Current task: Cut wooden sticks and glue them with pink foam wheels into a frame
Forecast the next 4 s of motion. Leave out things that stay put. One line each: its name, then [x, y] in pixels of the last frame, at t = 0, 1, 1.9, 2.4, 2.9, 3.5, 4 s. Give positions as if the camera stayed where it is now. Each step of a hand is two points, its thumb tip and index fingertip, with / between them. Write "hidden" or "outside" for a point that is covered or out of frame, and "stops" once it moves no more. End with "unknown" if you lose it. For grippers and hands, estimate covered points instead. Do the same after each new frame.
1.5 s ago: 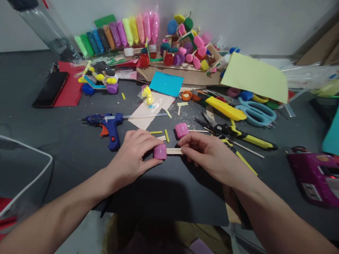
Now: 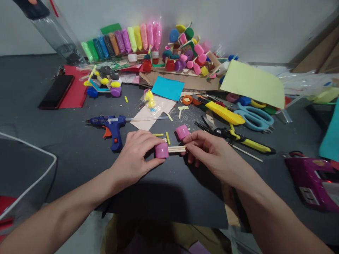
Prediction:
pink foam wheel: [182, 132] [182, 132] [182, 135] [184, 148] [184, 148] [192, 138] hidden
left hand: [163, 155]/[164, 145] [175, 164]/[172, 153] [170, 151]/[168, 153] [174, 157]/[170, 150] [163, 168]/[161, 143] [168, 158]/[158, 131] [161, 167]/[157, 149]
right hand: [184, 143]/[185, 145] [183, 149]/[183, 151] [187, 139]/[179, 124] [185, 157]/[176, 143] [185, 159]/[179, 138] [194, 141]/[191, 128] [179, 155]/[175, 149]

